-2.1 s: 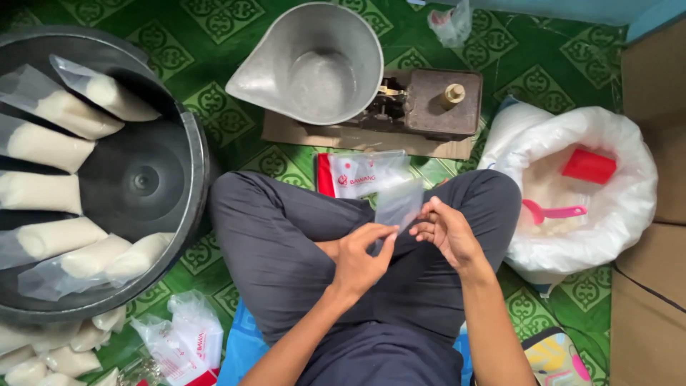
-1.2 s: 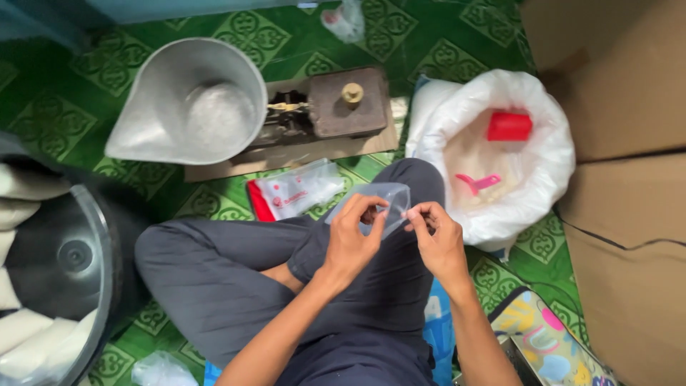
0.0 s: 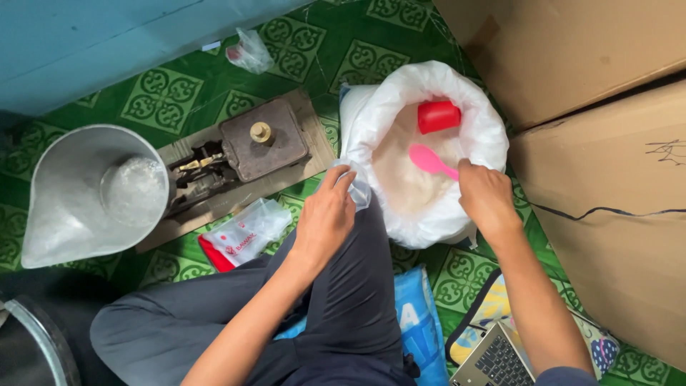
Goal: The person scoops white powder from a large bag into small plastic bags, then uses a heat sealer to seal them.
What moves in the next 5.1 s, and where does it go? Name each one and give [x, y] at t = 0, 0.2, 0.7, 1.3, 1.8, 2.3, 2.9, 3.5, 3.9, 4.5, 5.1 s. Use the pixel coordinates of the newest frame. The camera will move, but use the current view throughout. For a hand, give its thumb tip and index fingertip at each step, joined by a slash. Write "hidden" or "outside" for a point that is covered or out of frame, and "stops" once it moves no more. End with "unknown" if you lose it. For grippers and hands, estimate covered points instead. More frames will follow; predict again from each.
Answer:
small clear plastic bag: [354, 184] [355, 182] [368, 176] [382, 167] [386, 167] [384, 169] [369, 167] [374, 167] [381, 162] [385, 162] [388, 160]
pink plastic spoon: [437, 164] [413, 141] [415, 170] [453, 174] [449, 174] [427, 165] [395, 167] [453, 154] [410, 154] [449, 163] [448, 168]
left hand: [347, 199]/[354, 177] [351, 198]/[360, 176] [362, 185]/[372, 164] [379, 170]/[388, 151] [388, 170]/[395, 151] [385, 174]/[396, 152] [365, 175]/[376, 150] [365, 175]/[377, 152] [370, 177]/[381, 150] [378, 169]/[387, 142] [387, 170]/[395, 142]
right hand: [467, 199]/[467, 177] [444, 163]/[432, 151] [448, 190]/[428, 175] [480, 183]/[479, 177] [477, 178]/[475, 173] [450, 165]/[455, 162] [416, 155]/[433, 158] [477, 175]/[475, 168] [418, 184]/[416, 165] [468, 180]/[466, 170] [475, 175]/[472, 164]

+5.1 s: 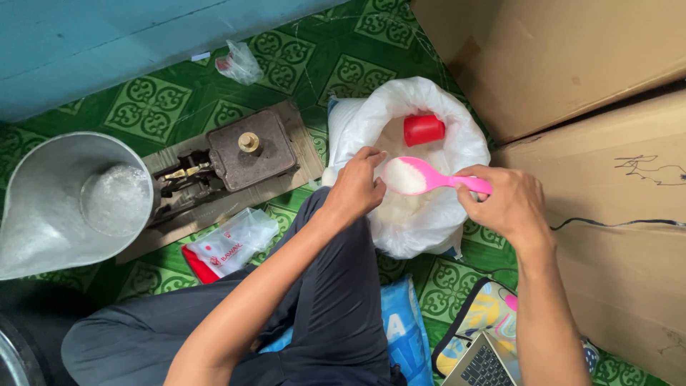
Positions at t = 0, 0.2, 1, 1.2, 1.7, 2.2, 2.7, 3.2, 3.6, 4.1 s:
small clear plastic bag: [378, 172] [377, 172] [378, 172] [374, 170] [376, 175] [377, 174] [379, 170] [373, 172] [374, 169] [349, 164]
pink plastic spoon: [436, 180] [425, 178] [407, 176] [436, 165] [392, 182] [425, 182] [450, 180] [411, 172] [394, 173] [422, 200]
left hand: [377, 181]/[385, 154] [377, 183]/[385, 155] [371, 183]/[381, 156] [361, 179]/[375, 152] [364, 181]/[375, 154] [367, 181]/[376, 154] [372, 180]/[378, 152] [369, 181]/[379, 152] [367, 181]/[377, 153] [344, 174]/[355, 145]
right hand: [461, 187]/[459, 176] [448, 183]/[448, 174] [427, 167]/[444, 161] [466, 167]/[469, 159] [395, 207]/[397, 196] [438, 194]/[439, 188] [476, 192]/[476, 181] [430, 174]/[434, 168] [410, 162]/[425, 164] [440, 194]/[446, 199]

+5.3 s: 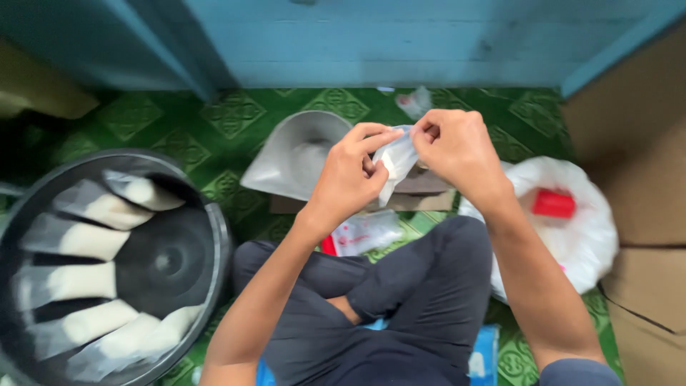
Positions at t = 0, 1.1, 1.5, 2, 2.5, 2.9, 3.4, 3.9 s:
small clear plastic bag: [394, 159] [359, 157] [354, 162] [337, 155] stops
large white sack of powder: [547, 227] [547, 227] [547, 227] [533, 224] [531, 221] [536, 225] [532, 230] [522, 232]
left hand: [378, 165]/[400, 134] [337, 157]/[348, 142] [356, 156]/[354, 133] [501, 265]/[488, 254] [542, 275]/[485, 264] [536, 279]/[484, 266] [509, 237]/[488, 255] [510, 229]/[506, 242]
right hand: [419, 135]/[416, 139] [369, 150]/[367, 149] [379, 161]/[384, 156] [564, 279]/[589, 281] [531, 269]/[536, 297] [557, 283]/[561, 291] [555, 303]/[551, 299] [515, 307]/[513, 300]

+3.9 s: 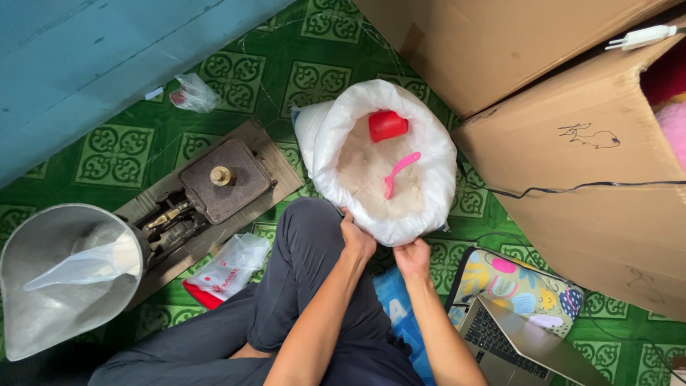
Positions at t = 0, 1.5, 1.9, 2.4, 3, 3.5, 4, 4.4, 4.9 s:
large white sack of powder: [381, 162] [375, 166] stops
left hand: [343, 196]/[355, 201] [324, 157]/[313, 158] [312, 147]/[312, 151] [311, 147]/[315, 151] [305, 149]/[312, 153] [304, 144]/[309, 153] [306, 147]/[301, 151] stops
right hand: [413, 228]/[409, 222] [400, 222]/[405, 217] [417, 232]/[425, 227] [369, 114]/[369, 89] [369, 96]/[373, 104] [387, 84]/[392, 84] [422, 144]/[429, 138] [426, 139]/[420, 145] [435, 138]/[435, 127]

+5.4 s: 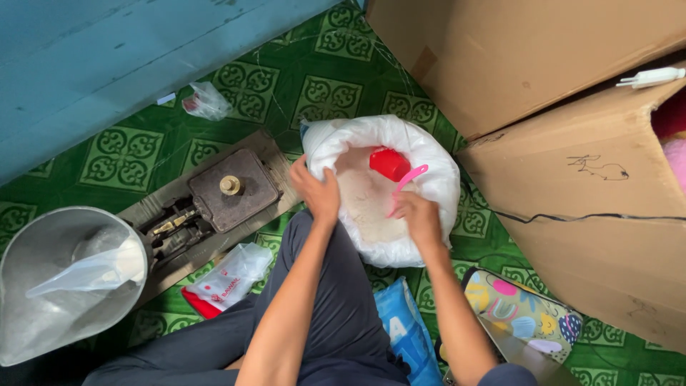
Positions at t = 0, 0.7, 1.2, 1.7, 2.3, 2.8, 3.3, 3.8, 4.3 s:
left hand: [325, 172]/[306, 157] [384, 175]/[377, 157] [381, 210]/[376, 181] [366, 214]/[365, 196] [365, 211]/[364, 195] stops
right hand: [403, 204]/[393, 197] [368, 196]/[377, 171] [468, 179]/[466, 155] [446, 167]/[454, 166] [409, 225]/[394, 208] [433, 195]/[456, 176] [453, 181]/[455, 174] [458, 185]/[456, 183] [382, 215]/[390, 213]

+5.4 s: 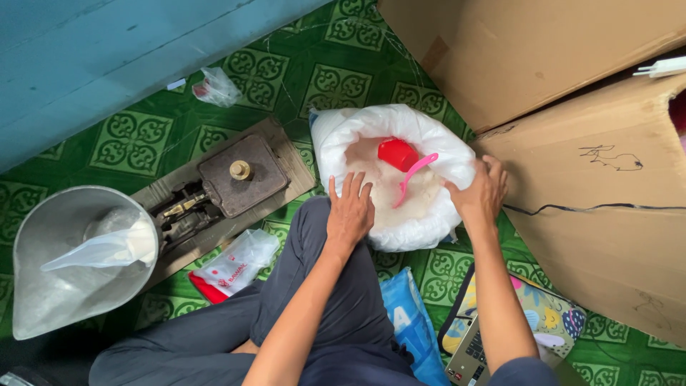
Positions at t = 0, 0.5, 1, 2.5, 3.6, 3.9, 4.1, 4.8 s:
pink plastic spoon: [413, 173] [405, 186] [415, 194] [420, 201] [392, 209] [396, 221] stops
left hand: [367, 200]/[370, 186] [367, 201]/[369, 191] [366, 201]/[369, 189] [355, 200]/[364, 185] [352, 196]/[359, 183] [375, 200]/[377, 186] [446, 229]/[455, 203] [401, 163]/[401, 134]
right hand: [445, 185]/[471, 165] [419, 171]/[421, 155] [437, 203]/[436, 197] [439, 211]/[440, 208] [387, 213]/[395, 205] [466, 178]/[424, 160] [450, 178]/[417, 164] [404, 179]/[419, 151]

